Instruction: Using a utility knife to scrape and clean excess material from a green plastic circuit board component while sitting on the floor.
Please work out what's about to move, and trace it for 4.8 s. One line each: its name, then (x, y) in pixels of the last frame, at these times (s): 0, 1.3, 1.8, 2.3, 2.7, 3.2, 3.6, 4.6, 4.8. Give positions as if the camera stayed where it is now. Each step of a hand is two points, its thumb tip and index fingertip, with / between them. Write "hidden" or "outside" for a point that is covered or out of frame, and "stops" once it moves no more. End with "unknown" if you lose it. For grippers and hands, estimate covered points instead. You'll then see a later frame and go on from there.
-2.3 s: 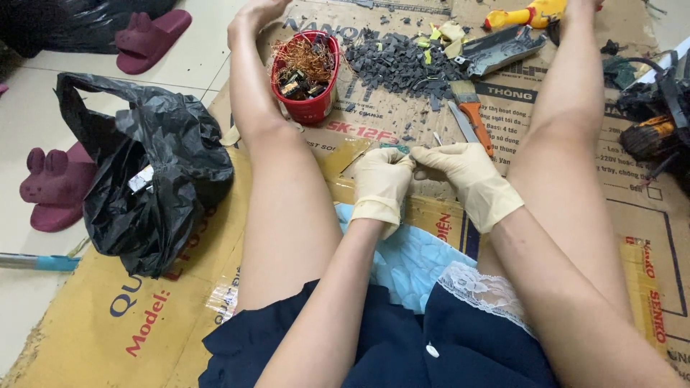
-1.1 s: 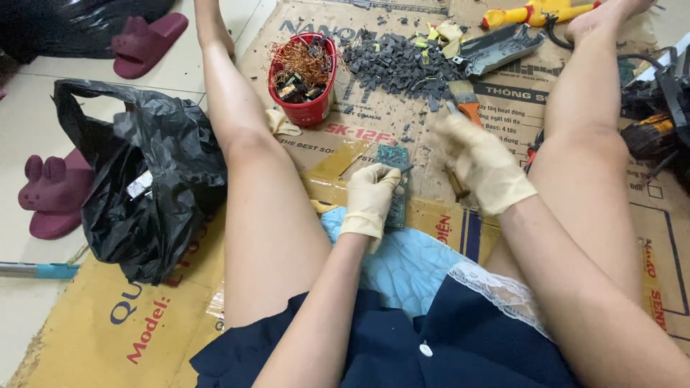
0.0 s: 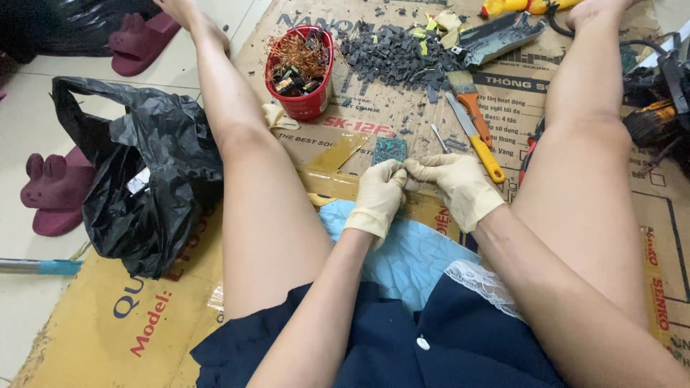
small gray-coated strip: (406, 166) (404, 169) (404, 167) (400, 163) (397, 167) (395, 167) (371, 152) (384, 156) (379, 163)
left hand: (404, 174)/(413, 175) (408, 176)/(411, 188) (406, 171)/(408, 179) (395, 167)/(398, 174) (404, 169)/(400, 176) (395, 170)/(399, 175) (373, 155)/(377, 159) (383, 160)/(386, 160) (396, 164)/(393, 168)
right hand: (403, 165)/(413, 161) (406, 163)/(412, 165) (408, 158)/(410, 163) (410, 158)/(411, 163) (398, 164)/(402, 164) (401, 162)/(402, 161) (418, 157)/(416, 156) (388, 144)/(392, 152) (380, 161)/(388, 158)

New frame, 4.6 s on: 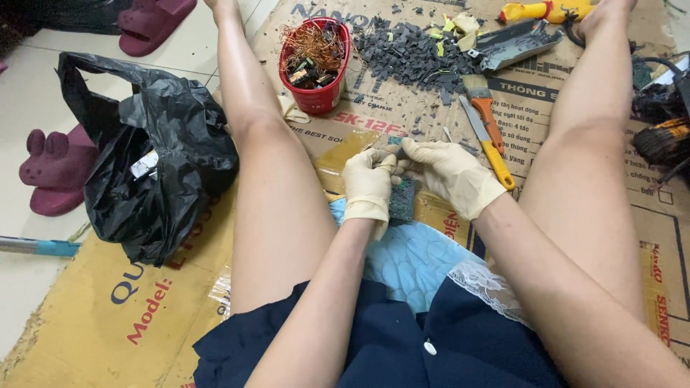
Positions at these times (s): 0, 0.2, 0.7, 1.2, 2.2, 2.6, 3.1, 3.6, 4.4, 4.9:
small gray-coated strip: (395, 152) (388, 159) (396, 163) (400, 164) (399, 162) (398, 165) (414, 165) (403, 159) (401, 163) (407, 161)
left hand: (393, 156)/(396, 157) (405, 161)/(401, 165) (405, 170)/(409, 172) (408, 173)/(414, 173) (399, 166)/(399, 169) (397, 169)/(401, 174) (411, 165)/(410, 171) (400, 167)/(403, 169) (402, 165)/(401, 172) (409, 166)/(405, 172)
right hand: (401, 140)/(403, 148) (391, 157)/(398, 155) (402, 162)/(408, 157) (411, 158)/(412, 155) (407, 157)/(408, 159) (402, 164)/(404, 162) (418, 158)/(414, 164) (409, 156)/(410, 157) (399, 162)/(406, 164) (410, 157)/(413, 158)

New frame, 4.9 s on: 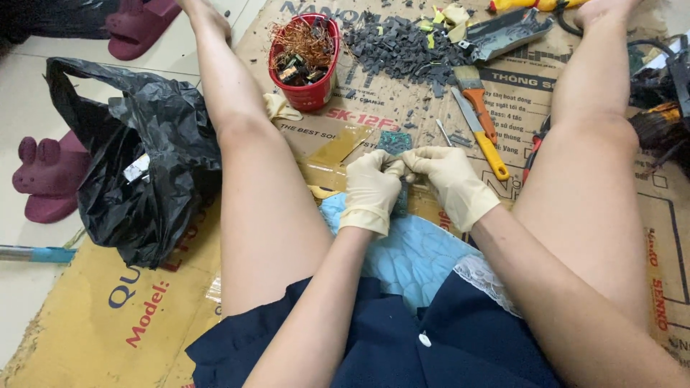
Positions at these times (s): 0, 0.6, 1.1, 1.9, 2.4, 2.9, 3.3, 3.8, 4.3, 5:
small gray-coated strip: (398, 158) (360, 144) (361, 146) (411, 159) (390, 163) (392, 163) (393, 164) (391, 161) (380, 156) (382, 171)
left hand: (400, 164)/(397, 170) (361, 152)/(360, 157) (360, 152)/(360, 157) (408, 162)/(411, 158) (397, 161)/(393, 164) (400, 162)/(396, 162) (404, 158)/(394, 165) (394, 146)/(391, 165) (373, 136)/(385, 153) (369, 140)/(369, 151)
right hand: (401, 155)/(405, 156) (450, 121)/(464, 107) (427, 227)/(427, 223) (414, 139)/(412, 155) (386, 162)/(389, 156) (394, 157)/(394, 156) (396, 158)/(399, 157) (391, 165)/(394, 155) (381, 164)/(387, 142) (394, 170)/(399, 170)

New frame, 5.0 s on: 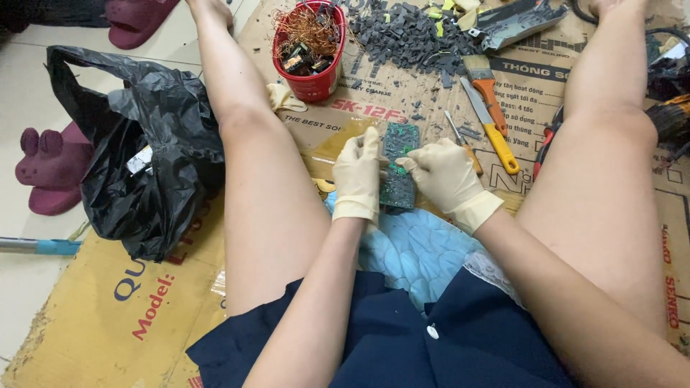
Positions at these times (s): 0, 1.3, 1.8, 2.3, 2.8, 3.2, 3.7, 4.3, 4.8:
green circuit board with gray backing: (399, 166) (399, 166) (399, 166) (396, 134) (394, 116) (398, 64) (398, 54) (322, 76) (329, 84)
orange-handled paintbrush: (485, 91) (485, 91) (485, 91) (485, 91) (474, 51) outside (509, 22) outside (431, 88)
left hand: (375, 130)/(374, 141) (354, 127)/(387, 138) (358, 120)/(399, 137) (424, 144)/(369, 142) (410, 166)/(365, 136) (371, 102)/(380, 102) (348, 92)/(368, 93) (289, 88)/(298, 90) (302, 98)/(306, 99)
right hand: (400, 161)/(406, 160) (426, 114)/(440, 108) (402, 133)/(406, 131) (502, 109)/(502, 111) (489, 92)/(497, 96) (526, 31)/(535, 13) (535, 53)/(531, 60) (482, 58)/(486, 73) (418, 116)/(416, 125)

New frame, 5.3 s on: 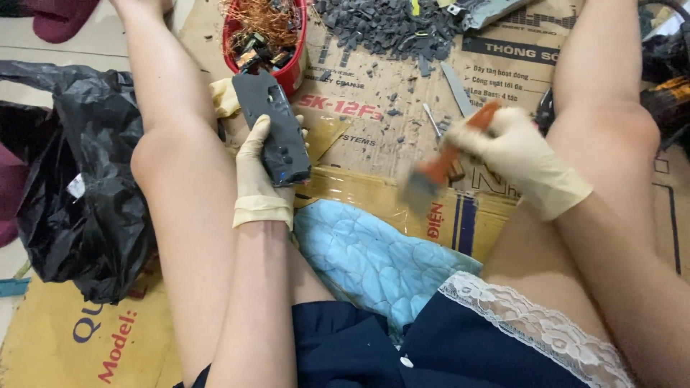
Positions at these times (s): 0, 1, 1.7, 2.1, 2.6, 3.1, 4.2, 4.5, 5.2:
green circuit board with gray backing: (272, 128) (222, 124) (225, 129) (225, 132) (230, 130) (259, 139) (339, 146) (317, 168) (317, 168)
orange-handled paintbrush: (444, 162) (333, 147) (302, 163) (303, 137) (306, 131) (357, 100) (512, 19) (614, 44) (455, 86)
small wooden-handled screwdriver: (436, 127) (436, 127) (436, 127) (436, 127) (436, 127) (436, 127) (436, 127) (503, 104) (420, 117)
left hand: (262, 118)/(268, 117) (207, 121)/(215, 120) (203, 122)/(221, 121) (204, 125)/(221, 124) (215, 125)/(221, 124) (254, 132)/(254, 132) (346, 178)/(316, 145) (441, 154)/(407, 116) (424, 157)/(416, 165)
right hand: (452, 129)/(451, 138) (347, 113)/(360, 120) (328, 138)/(331, 138) (323, 126)/(330, 124) (327, 120)/(334, 116) (380, 97)/(379, 90) (514, 32)/(508, 11) (576, 52)/(578, 62) (449, 91)/(462, 103)

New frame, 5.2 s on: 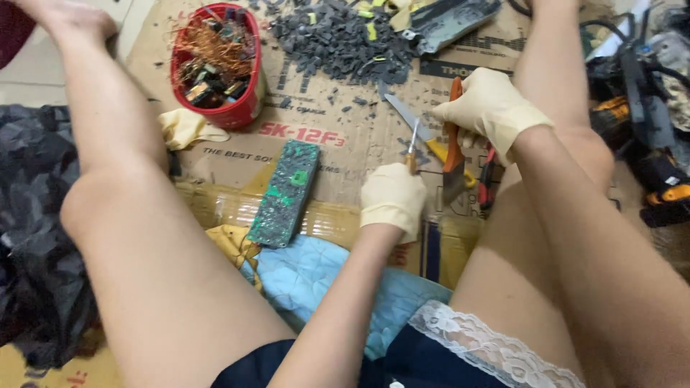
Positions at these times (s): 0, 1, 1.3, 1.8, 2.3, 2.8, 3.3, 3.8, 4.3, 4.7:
orange-handled paintbrush: (454, 145) (443, 124) (430, 67) (527, 111) (532, 111) (514, 59) (457, 91) (463, 164) (497, 93) (448, 69)
small wooden-handled screwdriver: (412, 154) (328, 139) (351, 152) (384, 162) (384, 162) (384, 162) (384, 162) (384, 162) (384, 162) hidden
yellow-handled knife: (427, 138) (427, 138) (427, 138) (427, 138) (470, 131) (460, 128) (368, 133) (357, 139) (350, 133) (363, 138)
left hand: (414, 181)/(406, 187) (338, 159)/(352, 179) (358, 171)/(351, 191) (468, 166)/(439, 166) (498, 152)/(470, 152) (459, 155)/(440, 156) (378, 150)/(370, 169) (366, 156)/(360, 178) (356, 152)/(347, 178) (365, 160)/(355, 176)
right hand: (439, 115)/(453, 128) (444, 86)/(443, 96) (451, 31)/(453, 43) (527, 61)/(537, 83) (537, 71)/(537, 98) (502, 62)/(501, 75) (455, 108)/(459, 120) (462, 132)/(458, 143) (492, 106)/(498, 115) (467, 46)/(457, 56)

